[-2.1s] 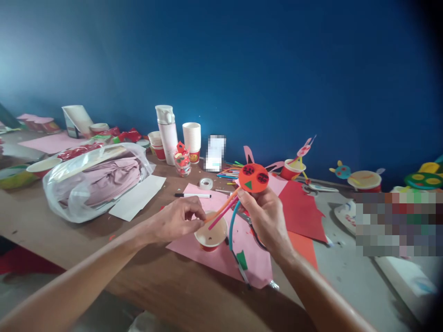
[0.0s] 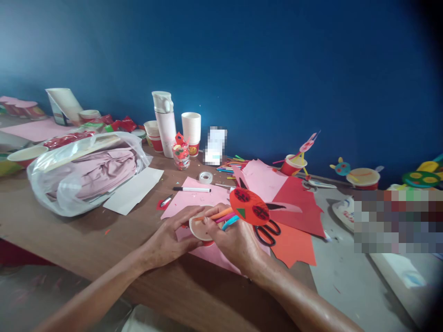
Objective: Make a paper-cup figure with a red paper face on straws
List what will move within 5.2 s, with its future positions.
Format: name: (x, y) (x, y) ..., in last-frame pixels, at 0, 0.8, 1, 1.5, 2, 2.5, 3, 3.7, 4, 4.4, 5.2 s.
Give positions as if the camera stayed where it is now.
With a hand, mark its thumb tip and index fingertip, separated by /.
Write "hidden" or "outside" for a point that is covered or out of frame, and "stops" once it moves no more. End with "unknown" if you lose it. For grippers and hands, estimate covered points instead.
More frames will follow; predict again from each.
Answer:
red paper cup with white inside: (201, 229) (202, 227) (203, 226) (205, 229) (206, 235) (211, 236) stops
red paper face on straws: (249, 207) (238, 210) (230, 211) (238, 200) (215, 177) (209, 178) (207, 176) (207, 169) (216, 169) (224, 172) (235, 179)
left hand: (204, 240)/(208, 208) (201, 239)/(199, 210) (201, 239)/(201, 212) (216, 226)/(221, 204) (223, 203)/(214, 208) (220, 203)/(207, 212) (215, 199)/(200, 211) (216, 198)/(206, 207) (217, 199)/(208, 210) (220, 201)/(208, 213) (223, 207)/(207, 218)
right hand: (209, 219)/(205, 219) (207, 224)/(199, 224) (203, 225)/(195, 230) (207, 227)/(198, 225) (206, 228)/(207, 225) (218, 216)/(205, 208) (221, 233)/(210, 220) (220, 223)/(217, 225) (219, 225)/(215, 229) (221, 224)/(216, 225) (225, 228)/(222, 231)

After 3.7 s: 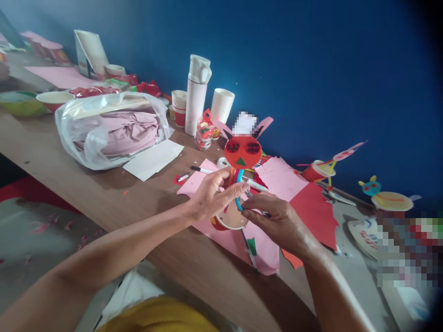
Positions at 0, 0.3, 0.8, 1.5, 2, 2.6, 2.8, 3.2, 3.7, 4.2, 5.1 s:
red paper cup with white inside: (230, 217) (230, 217) (230, 217) (230, 217) (230, 217) (230, 217) (230, 217) (231, 229) (226, 224) (222, 226) (220, 220)
red paper face on straws: (243, 152) (254, 155) (262, 160) (274, 170) (258, 167) (256, 173) (252, 177) (245, 175) (242, 178) (231, 185) (256, 185)
left hand: (249, 185)/(235, 191) (252, 186)/(237, 195) (254, 189)/(236, 198) (254, 196)/(234, 203) (253, 194)/(241, 201) (247, 198)/(238, 202) (244, 200)/(237, 203) (241, 202)/(234, 208) (244, 206)/(237, 215) (233, 208)/(228, 220) (203, 222)/(204, 220)
right hand: (244, 210)/(240, 211) (240, 212)/(236, 215) (243, 212)/(236, 211) (246, 216)/(241, 218) (241, 209)/(239, 212) (247, 211)/(247, 218) (243, 219)/(244, 209) (242, 262)/(237, 194) (234, 251)/(229, 200) (227, 245)/(224, 206) (227, 238)/(226, 215)

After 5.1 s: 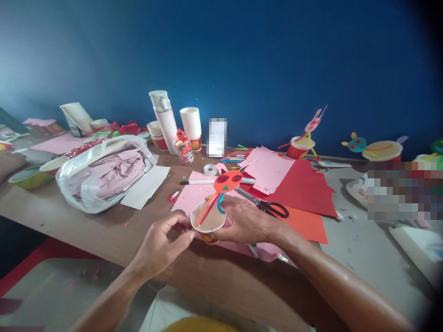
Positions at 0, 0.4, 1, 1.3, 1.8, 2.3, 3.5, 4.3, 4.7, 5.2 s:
red paper cup with white inside: (208, 223) (207, 223) (215, 225) (215, 228) (216, 228) (217, 226) (215, 203) (213, 203) (221, 210) (223, 205)
red paper face on straws: (228, 182) (226, 182) (222, 190) (220, 197) (217, 207) (216, 195) (216, 178) (205, 186) (224, 187) (227, 186)
left hand: (190, 230)/(192, 228) (190, 232)/(192, 237) (193, 234)/(201, 230) (193, 234)/(205, 222) (194, 232)/(210, 220) (212, 227)/(214, 202) (219, 207)/(214, 183) (218, 208)/(211, 184) (216, 218)/(216, 188) (210, 211)/(219, 187)
right hand: (211, 237)/(210, 217) (208, 240)/(213, 218) (211, 207)/(231, 223) (211, 210)/(218, 218) (211, 215)/(210, 214) (213, 224)/(208, 215) (227, 206)/(228, 209) (224, 192)/(219, 182) (219, 194)/(211, 188) (223, 192)/(215, 188)

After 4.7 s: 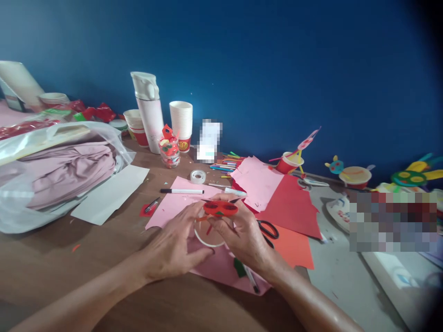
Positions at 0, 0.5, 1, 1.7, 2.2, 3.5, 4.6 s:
red paper cup with white inside: (210, 231) (214, 226) (214, 226) (215, 226) (215, 230) (213, 223) (217, 216)
red paper face on straws: (220, 209) (222, 207) (224, 207) (220, 207) (217, 210) (213, 180) (214, 169)
left hand: (205, 244)/(208, 206) (199, 236)/(211, 205) (199, 229)/(208, 217) (196, 226)/(206, 217) (191, 231)/(203, 213) (221, 223)/(218, 201) (214, 209)/(210, 174)
right hand: (213, 217)/(203, 209) (218, 214)/(208, 209) (216, 214)/(205, 209) (215, 214)/(203, 210) (213, 226)/(211, 201) (231, 222)/(228, 231) (223, 221)/(231, 177)

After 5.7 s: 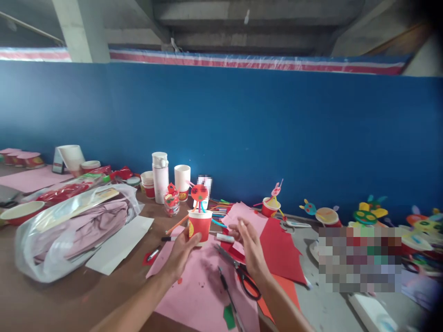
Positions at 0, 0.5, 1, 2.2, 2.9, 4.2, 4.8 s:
red paper cup with white inside: (199, 225) (191, 227) (193, 229) (199, 234) (202, 239) (208, 243) (207, 243)
red paper face on straws: (199, 193) (190, 194) (193, 197) (199, 205) (204, 206) (210, 208) (212, 208)
left hand: (201, 233)/(203, 226) (192, 230)/(193, 227) (194, 231)/(195, 228) (200, 243)/(200, 232) (203, 247)/(203, 239) (206, 248)/(209, 242) (205, 245)/(212, 236)
right hand: (240, 223)/(236, 218) (161, 330)/outside (167, 325)/(161, 316) (170, 328)/outside (171, 324)/(175, 328) (175, 325)/(169, 309) unknown

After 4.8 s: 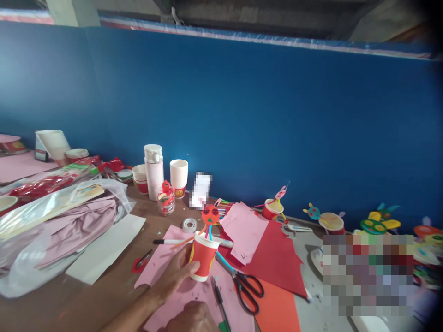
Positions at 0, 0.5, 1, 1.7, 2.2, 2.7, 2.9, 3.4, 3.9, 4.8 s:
red paper cup with white inside: (203, 257) (203, 257) (204, 258) (196, 244) (194, 246) (202, 240) (211, 236) (209, 244) (203, 242) (172, 229)
red paper face on straws: (210, 215) (211, 215) (210, 215) (199, 205) (195, 203) (202, 198) (203, 196) (190, 208) (201, 217) (185, 204)
left hand: (201, 261)/(208, 247) (201, 262)/(207, 248) (202, 264)/(204, 247) (198, 255)/(196, 243) (196, 257)/(195, 243) (196, 262)/(202, 240) (192, 257)/(197, 242) (193, 265)/(203, 274) (199, 278)/(201, 286) (187, 252)/(188, 255)

